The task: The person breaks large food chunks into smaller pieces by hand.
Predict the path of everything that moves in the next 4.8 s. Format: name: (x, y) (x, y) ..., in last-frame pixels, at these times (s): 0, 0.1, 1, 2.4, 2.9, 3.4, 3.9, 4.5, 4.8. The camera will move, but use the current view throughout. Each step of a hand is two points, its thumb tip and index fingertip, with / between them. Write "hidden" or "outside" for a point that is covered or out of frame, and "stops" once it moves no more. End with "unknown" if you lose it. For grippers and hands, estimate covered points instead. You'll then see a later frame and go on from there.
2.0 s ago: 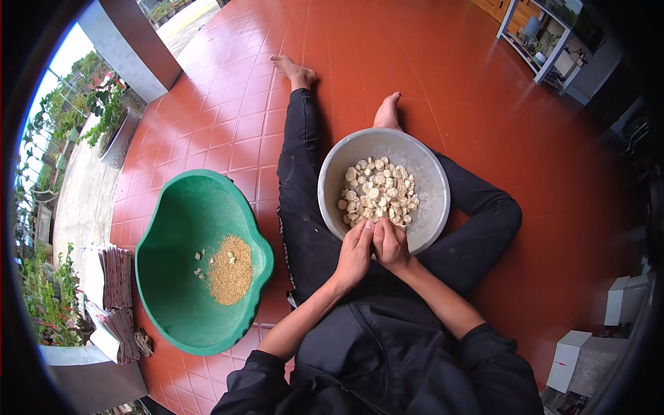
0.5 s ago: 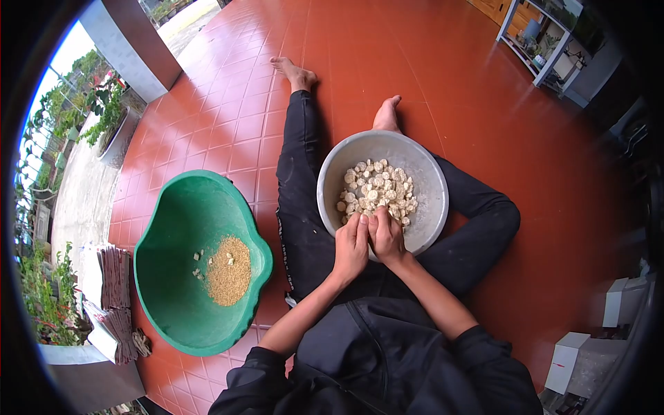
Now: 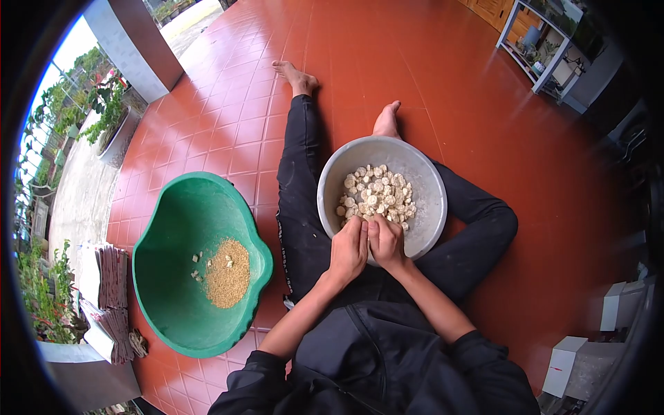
pale dried food slice: (367, 220) (367, 220) (361, 214) (374, 222) (368, 222) (366, 224) (368, 230) (385, 249) (385, 249)
left hand: (365, 221)/(361, 230) (365, 223)/(361, 232) (360, 221)/(354, 225) (372, 243)/(371, 234) (366, 227)/(362, 229) (366, 232)/(360, 228) (360, 246)/(362, 235) (379, 259)/(381, 251) (381, 259)/(378, 255)
right hand: (371, 221)/(373, 227) (371, 222)/(373, 227) (368, 212)/(366, 225) (382, 219)/(380, 240) (373, 225)/(377, 235) (370, 231)/(371, 236) (370, 238)/(372, 237) (391, 256)/(392, 253) (388, 259)/(387, 257)

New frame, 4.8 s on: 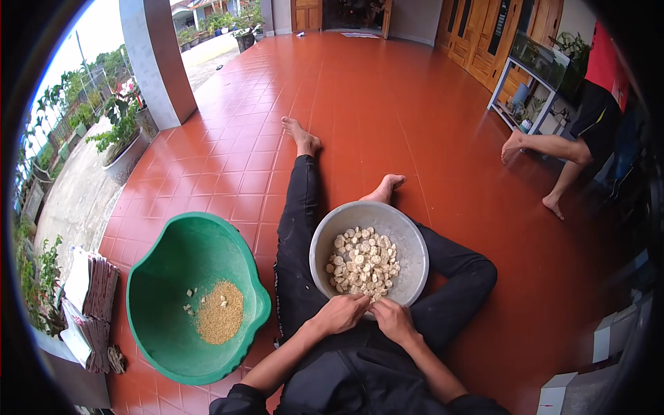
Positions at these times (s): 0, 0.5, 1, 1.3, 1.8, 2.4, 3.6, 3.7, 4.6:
left hand: (367, 309)/(364, 306) (362, 310)/(365, 302) (366, 311)/(365, 304) (367, 302)/(359, 302) (363, 295)/(358, 297) (358, 307)/(356, 301) (363, 306)/(360, 301) (363, 306)/(360, 301) (354, 302)/(349, 301)
right hand: (372, 309)/(372, 308) (369, 307)/(372, 306) (372, 308)/(375, 307) (367, 306)/(367, 304) (367, 300)/(369, 299) (366, 306)/(367, 304) (369, 304)/(372, 301) (370, 303)/(372, 301) (375, 295)/(374, 304)

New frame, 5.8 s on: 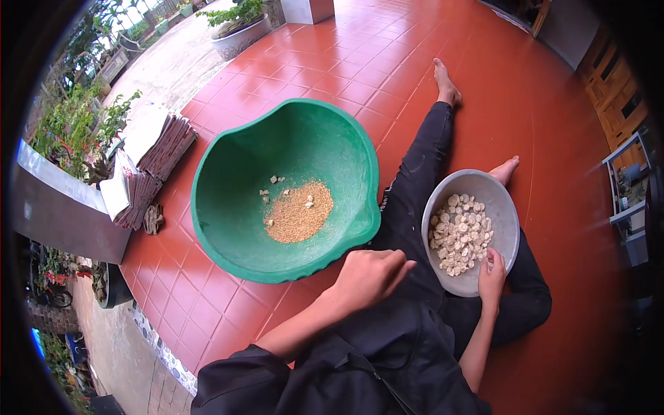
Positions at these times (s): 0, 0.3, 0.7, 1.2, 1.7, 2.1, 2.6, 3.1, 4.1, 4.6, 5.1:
pale round dried food slice: hidden hidden hidden hidden (471, 223) (482, 244) (487, 248) (493, 251) (494, 250) (485, 252) (485, 257)
left hand: (411, 267)/(394, 268) (442, 242)/(473, 212) (446, 230)/(455, 213) (456, 230)/(465, 214) (470, 228)/(471, 224) (481, 242)/(482, 241) (490, 243)/(480, 246) (493, 257)/(481, 255) (496, 253)/(484, 255) (488, 261)/(481, 254) (483, 258)/(489, 254)
right hand: (484, 260)/(488, 249) (469, 266)/(474, 257) (451, 269)/(459, 253) (481, 258)/(490, 247) (485, 251)/(488, 248) (492, 247)/(483, 251) (493, 248)/(483, 253) (500, 251)/(485, 259) (499, 251)/(482, 256) (487, 255)/(478, 247) (496, 251)/(482, 255)

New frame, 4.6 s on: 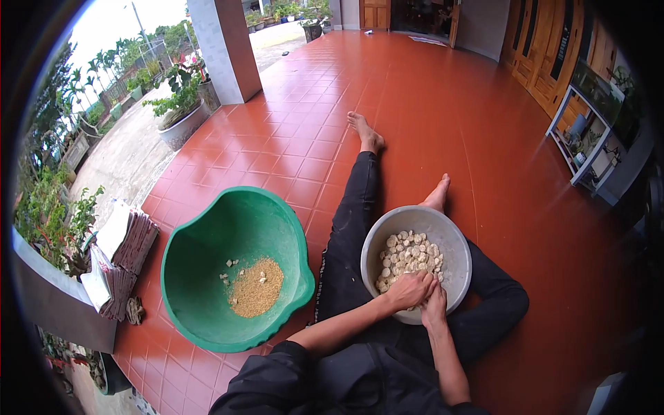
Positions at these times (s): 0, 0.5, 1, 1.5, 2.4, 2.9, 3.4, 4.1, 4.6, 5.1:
pale round dried food slice: (433, 277) (432, 282) (432, 276) (429, 275) (440, 275) (435, 269) (436, 272) (428, 262) (429, 263) (432, 265)
left hand: (436, 284)/(428, 281) (429, 283)/(434, 278) (428, 272)/(427, 270) (429, 279)/(420, 275) (440, 279)/(433, 281) (438, 276)/(431, 276) (438, 279)/(431, 278) (430, 265)/(421, 269) (430, 266)/(421, 271) (430, 267)/(422, 276)
right hand: (437, 279)/(427, 275) (443, 272)/(431, 280) (443, 271)/(435, 279) (442, 272)/(427, 280) (453, 270)/(438, 281) (461, 258)/(442, 265) (466, 262)/(442, 277) (433, 263)/(427, 274) stops

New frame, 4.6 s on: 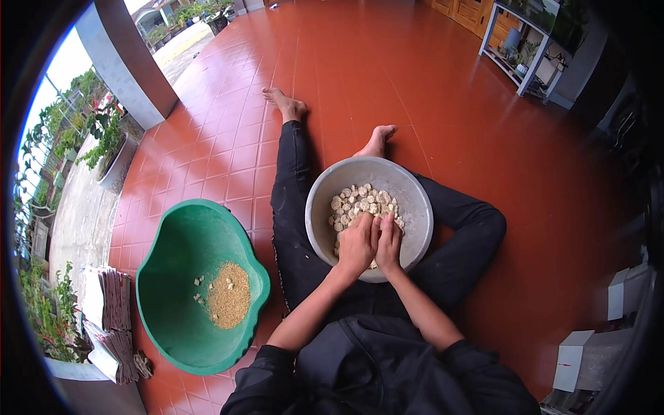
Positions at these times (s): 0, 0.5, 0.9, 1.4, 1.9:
left hand: (378, 219)/(370, 227) (376, 220)/(373, 231) (367, 219)/(369, 230) (375, 220)/(370, 230) (365, 226)/(368, 235)
right hand: (389, 214)/(378, 228) (385, 216)/(381, 229) (377, 216)/(375, 227) (382, 213)/(375, 227) (372, 223)/(371, 234)

